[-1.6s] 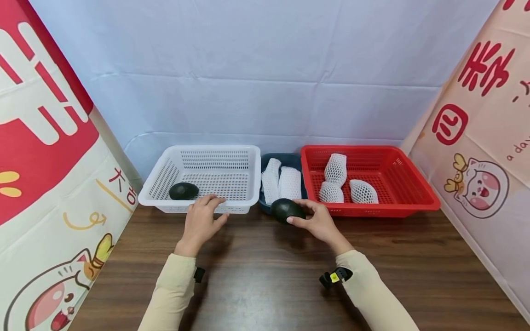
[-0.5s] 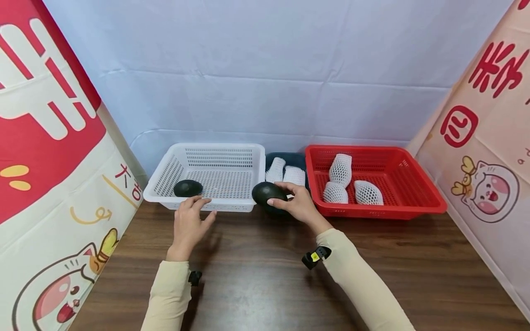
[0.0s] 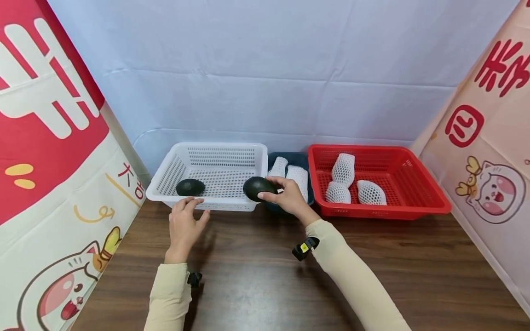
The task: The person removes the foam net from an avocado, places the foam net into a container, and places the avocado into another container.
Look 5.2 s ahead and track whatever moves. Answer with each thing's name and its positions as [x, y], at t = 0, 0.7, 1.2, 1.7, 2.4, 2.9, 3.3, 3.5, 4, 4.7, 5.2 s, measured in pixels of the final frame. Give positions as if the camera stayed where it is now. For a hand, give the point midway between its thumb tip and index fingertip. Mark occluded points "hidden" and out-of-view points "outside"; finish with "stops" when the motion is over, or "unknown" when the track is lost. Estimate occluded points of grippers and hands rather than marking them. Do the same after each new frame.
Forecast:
dark green avocado: [259, 188] [247, 183] [241, 190] stops
left hand: [212, 205] [202, 205] [196, 209] [193, 212] [201, 212] [211, 211] [220, 209] [225, 207] [238, 204] [252, 202] [260, 200]
right hand: [268, 186] [253, 181] [246, 184] [245, 186] [246, 191] [258, 191] [269, 189] [274, 189] [289, 189] [307, 186] [323, 184]

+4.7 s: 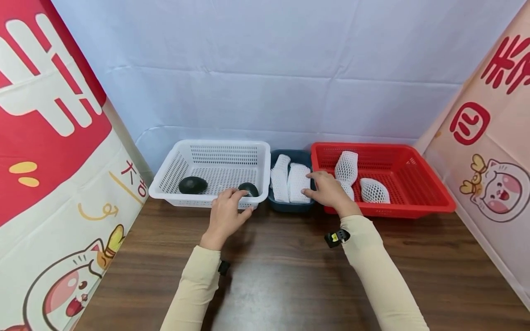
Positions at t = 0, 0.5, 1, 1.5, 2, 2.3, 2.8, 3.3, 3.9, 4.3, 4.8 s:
dark green avocado: [340, 191] [340, 191] [340, 191] [340, 191] [340, 191] [338, 189] [337, 190] [337, 190] [338, 188] [341, 181] [340, 176]
white foam net: [346, 189] [346, 189] [346, 189] [346, 189] [346, 189] [339, 188] [337, 189] [337, 190] [338, 186] [341, 179] [339, 175]
left hand: [255, 200] [263, 198] [275, 195] [286, 198] [297, 200] [302, 200] [311, 204] [313, 207] [315, 203] [316, 194] [314, 193]
right hand: [310, 184] [327, 182] [336, 183] [339, 187] [339, 187] [339, 187] [338, 190] [338, 192] [337, 187] [339, 179] [339, 175]

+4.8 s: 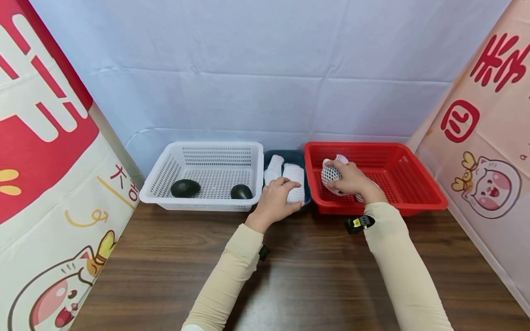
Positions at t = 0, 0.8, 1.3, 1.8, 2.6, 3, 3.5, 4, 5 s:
dark green avocado: [332, 177] [331, 182] [327, 185] [328, 185] [318, 201] [312, 210] [302, 220] [296, 227] [286, 235]
white foam net: [331, 177] [330, 181] [325, 184] [327, 184] [318, 201] [312, 210] [302, 220] [296, 227] [286, 235]
left hand: [308, 194] [306, 202] [302, 204] [300, 205] [294, 210] [293, 212] [289, 214] [289, 223] [282, 235]
right hand: [333, 175] [331, 180] [330, 185] [335, 182] [327, 196] [321, 205] [311, 216] [308, 221] [301, 231]

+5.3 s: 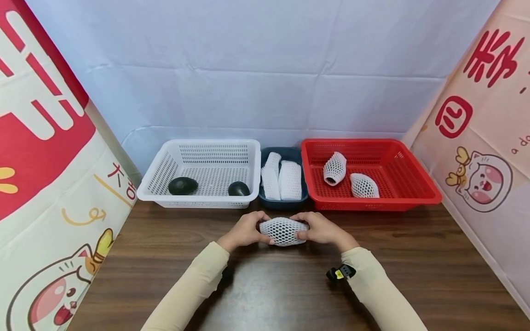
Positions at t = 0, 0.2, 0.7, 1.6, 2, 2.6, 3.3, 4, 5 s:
right hand: [299, 228] [299, 228] [307, 224] [313, 229] [309, 232] [311, 234] [309, 235] [307, 234] [303, 232]

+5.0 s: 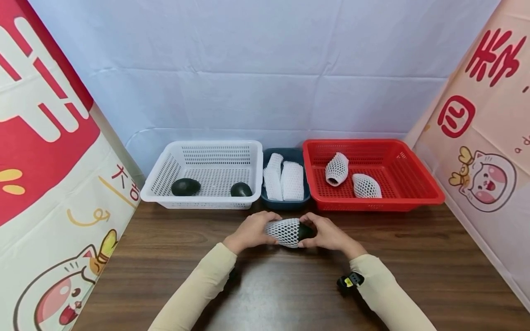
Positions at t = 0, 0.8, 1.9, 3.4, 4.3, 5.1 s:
dark green avocado: [295, 233] [296, 232] [304, 232] [332, 229] [354, 227] [366, 230]
white foam net: [284, 232] [285, 232] [261, 228] [277, 200] [278, 179] [284, 169]
left hand: [286, 231] [289, 232] [266, 225] [282, 201] [286, 183] [289, 173]
right hand: [305, 232] [301, 233] [309, 230] [337, 228] [360, 224] [372, 227]

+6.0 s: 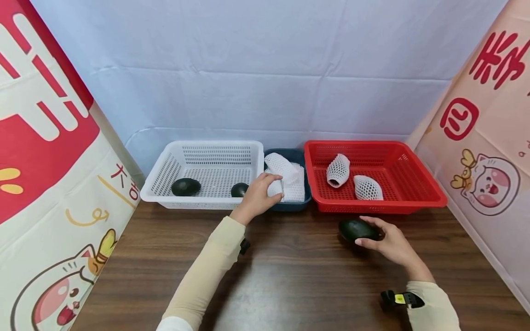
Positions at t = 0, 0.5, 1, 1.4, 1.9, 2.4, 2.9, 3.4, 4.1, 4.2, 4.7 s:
dark green avocado: [359, 231] [345, 229] [332, 228] [320, 226] [309, 226] [299, 227] [295, 228] [292, 227] [272, 213] [267, 210] [250, 197]
left hand: [288, 186] [289, 197] [289, 208] [291, 213] [295, 221] [296, 223] [296, 223] [294, 222] [276, 212] [273, 209] [256, 196]
right hand: [364, 228] [350, 228] [336, 227] [325, 224] [315, 224] [307, 226] [304, 227] [303, 226] [301, 219] [298, 218] [289, 213]

